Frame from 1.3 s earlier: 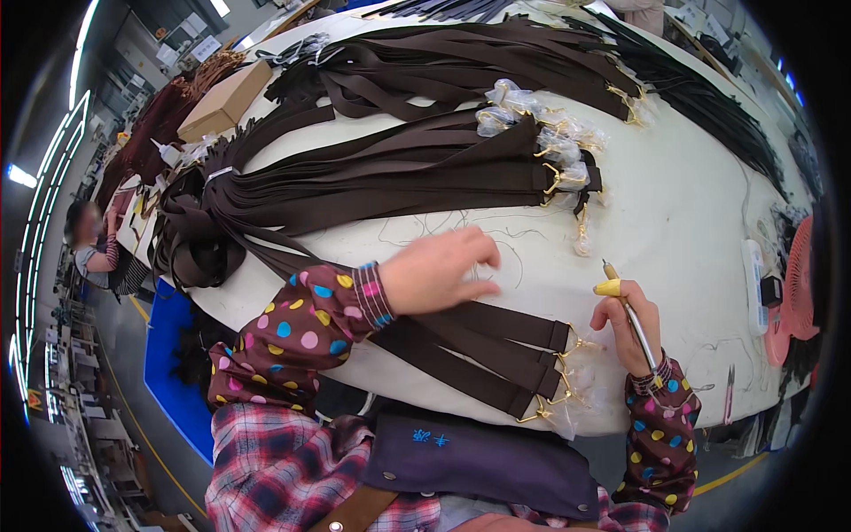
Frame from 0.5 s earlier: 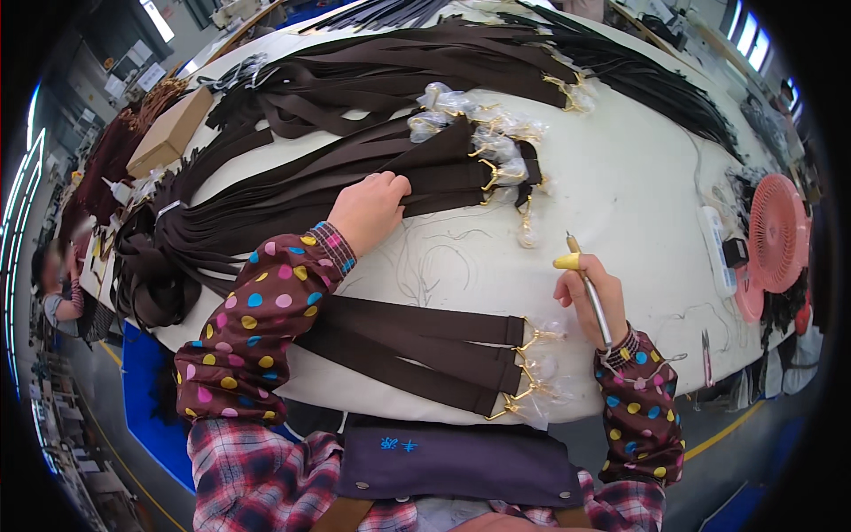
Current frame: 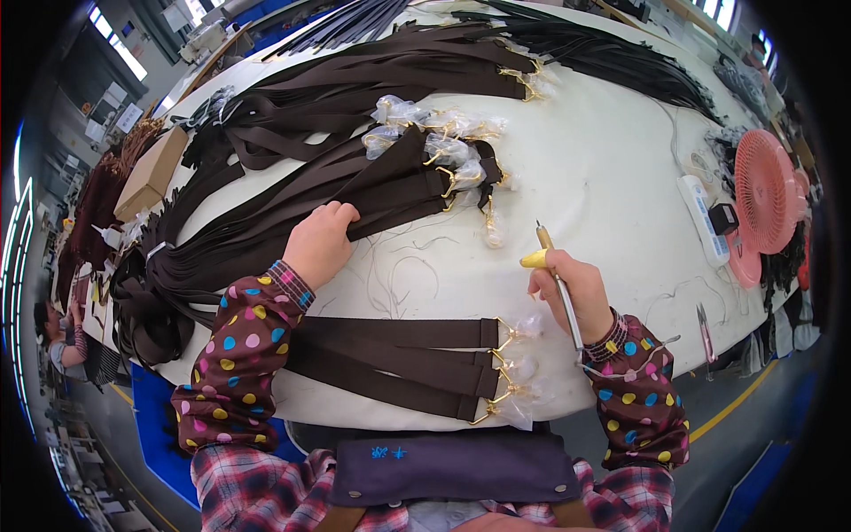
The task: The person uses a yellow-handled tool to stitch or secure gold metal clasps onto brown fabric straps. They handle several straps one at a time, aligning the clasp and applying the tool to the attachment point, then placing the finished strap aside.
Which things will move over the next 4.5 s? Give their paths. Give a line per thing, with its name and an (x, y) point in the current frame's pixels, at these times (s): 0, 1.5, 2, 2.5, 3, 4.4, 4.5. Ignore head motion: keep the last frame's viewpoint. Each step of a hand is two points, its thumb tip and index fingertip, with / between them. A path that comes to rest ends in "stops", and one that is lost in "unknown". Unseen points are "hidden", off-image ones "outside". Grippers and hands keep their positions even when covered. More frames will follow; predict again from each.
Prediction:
corded metal pen tool with yellowish grip: (561, 287) (564, 246) (527, 277) (527, 279) (548, 269) (538, 266) (538, 266)
brown fabric strap with gold clasp: (343, 235) (383, 280) (354, 255) (357, 297) (366, 291) (357, 294) (358, 294)
left hand: (343, 236)/(352, 221) (311, 297)/(309, 290) (431, 303)/(442, 275) (458, 310)/(471, 270) (473, 305)/(467, 290) (472, 290)/(466, 288) (472, 290)/(466, 288)
right hand: (536, 272)/(533, 263) (539, 255)/(548, 235) (506, 281)/(513, 265) (506, 281)/(512, 271) (509, 273)/(501, 259) unknown

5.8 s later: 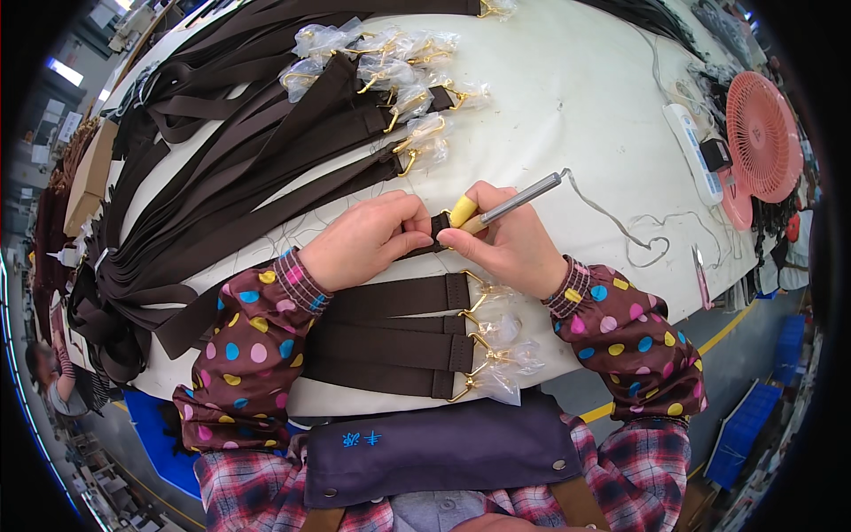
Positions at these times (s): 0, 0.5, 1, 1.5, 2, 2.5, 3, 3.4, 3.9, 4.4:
corded metal pen tool with yellowish grip: (505, 207) (511, 204) (509, 189) (504, 190) (508, 183) (500, 189) (498, 189) (498, 189) (514, 186) (493, 239)
left hand: (427, 241)/(419, 234) (427, 226)/(419, 223) (424, 207)/(413, 209) (424, 206)/(412, 209) (420, 226)/(412, 212) (419, 206)/(407, 211) (419, 203)/(408, 209) (420, 202)/(409, 207) (389, 229)/(369, 207) (304, 291)/(322, 267)
right hand: (443, 236)/(467, 224) (445, 232)/(468, 219) (446, 211)/(468, 200) (445, 213)/(467, 200) (441, 206)/(465, 198) (439, 212)/(461, 201) (440, 212)/(462, 202) (437, 210)/(464, 200) (447, 200)/(463, 189) (461, 240)/(456, 224)

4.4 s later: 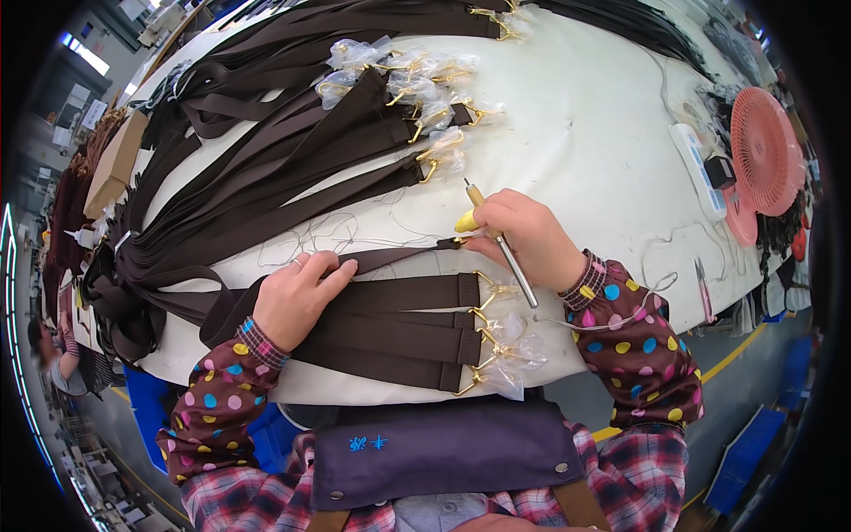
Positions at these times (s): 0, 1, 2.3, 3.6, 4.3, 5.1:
corded metal pen tool with yellowish grip: (503, 245) (531, 225) (512, 217) (516, 210) (512, 207) (521, 203)
left hand: (324, 284)/(343, 263) (425, 271)/(433, 243) (435, 249)/(428, 242) (450, 247)/(445, 240) (444, 222)/(436, 222) (439, 232)/(432, 224)
right hand: (473, 245)/(469, 229) (481, 223)/(472, 205) (462, 239)/(478, 230) (464, 232)/(483, 225) (458, 221)/(477, 214) (464, 213)/(484, 211)

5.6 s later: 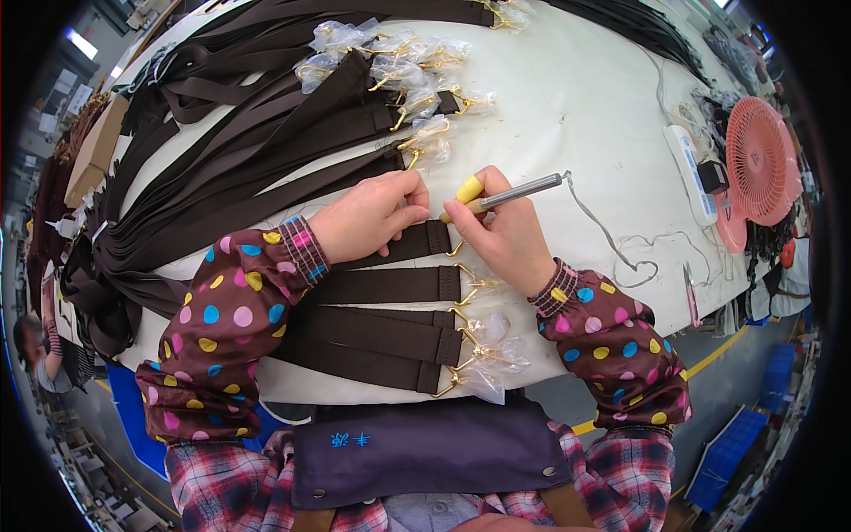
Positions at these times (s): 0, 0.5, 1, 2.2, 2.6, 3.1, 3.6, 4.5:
corded metal pen tool with yellowish grip: (504, 198) (502, 197) (490, 219) (510, 208) (514, 204) (523, 225) (518, 212) (517, 219)
brown fabric strap with gold clasp: (312, 255) (310, 257) (300, 272) (346, 367) stops
brown fabric strap with gold clasp: (293, 194) (293, 194) (293, 194) (286, 264) (294, 256) (298, 253) (294, 255) (311, 251)
left hand: (426, 215)/(414, 215) (425, 209)/(417, 210) (419, 243)/(395, 227) (397, 262)/(418, 250) (421, 255)/(419, 219) (432, 248)/(426, 235) (418, 244)/(413, 235) (313, 196)/(315, 188)
right hand: (446, 207)/(468, 204) (446, 206)/(468, 203) (462, 208)/(461, 193) (468, 218)/(479, 181) (481, 209)/(495, 168) (472, 219)/(467, 201) (462, 215)/(477, 212) (471, 204)/(466, 189)

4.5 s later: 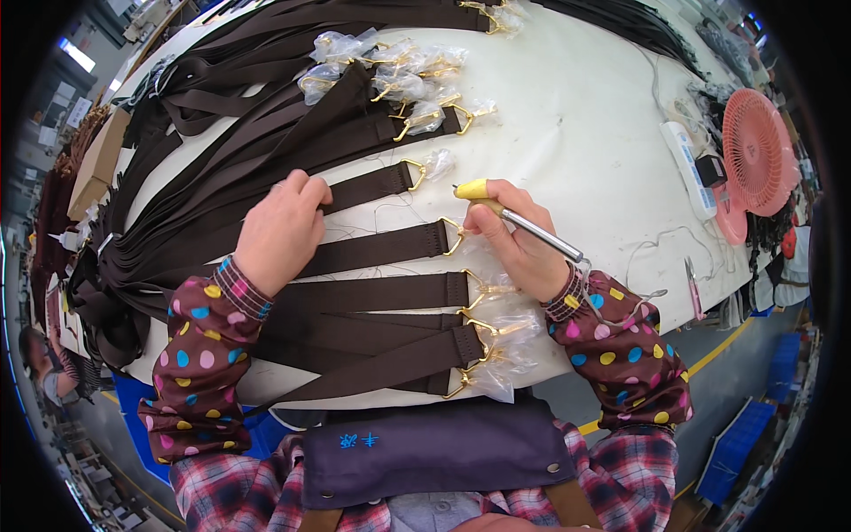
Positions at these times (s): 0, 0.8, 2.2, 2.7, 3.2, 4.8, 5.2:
corded metal pen tool with yellowish grip: (520, 222) (513, 217) (505, 214) (498, 217) (507, 209) (494, 201) (490, 201)
left hand: (319, 205)/(320, 197) (424, 249)/(412, 241) (420, 263)/(417, 246) (419, 250)/(416, 238) (421, 226)/(410, 221) (415, 207)/(407, 208) (414, 207)/(408, 207)
right hand: (474, 209)/(468, 195) (452, 233)/(472, 227) (447, 233)/(466, 228) (440, 236)/(463, 229) (441, 227)/(461, 220) (437, 214)/(458, 208) (435, 215)/(457, 209)

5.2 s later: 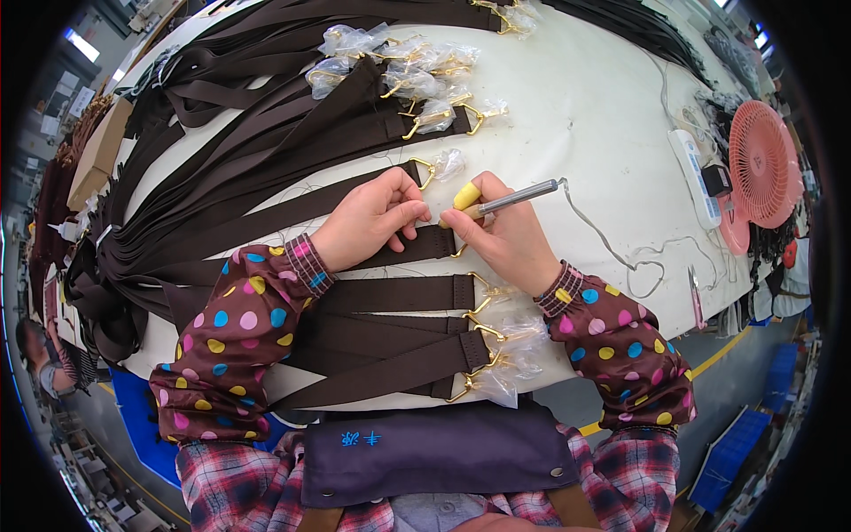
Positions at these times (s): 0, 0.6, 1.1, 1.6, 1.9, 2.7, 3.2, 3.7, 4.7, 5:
corded metal pen tool with yellowish grip: (500, 203) (499, 201) (524, 195) (525, 211) (512, 208) (502, 212) (513, 208) (509, 209) (507, 201) (501, 202)
left hand: (422, 207)/(416, 207) (420, 202)/(414, 202) (408, 251)/(397, 219) (422, 259)/(417, 226) (421, 252)/(413, 237) (421, 226)/(409, 223) (420, 244)/(426, 223) (431, 241)/(431, 229) (426, 212)/(417, 210) (427, 211)/(417, 210)
right hand: (444, 216)/(465, 210) (444, 214)/(465, 209) (465, 197)/(484, 194) (463, 216)/(482, 211) (452, 226)/(469, 219) (450, 228)/(469, 222) (454, 220)/(472, 218) (454, 224)/(471, 219) (447, 215)/(468, 208) (444, 215)/(467, 207)

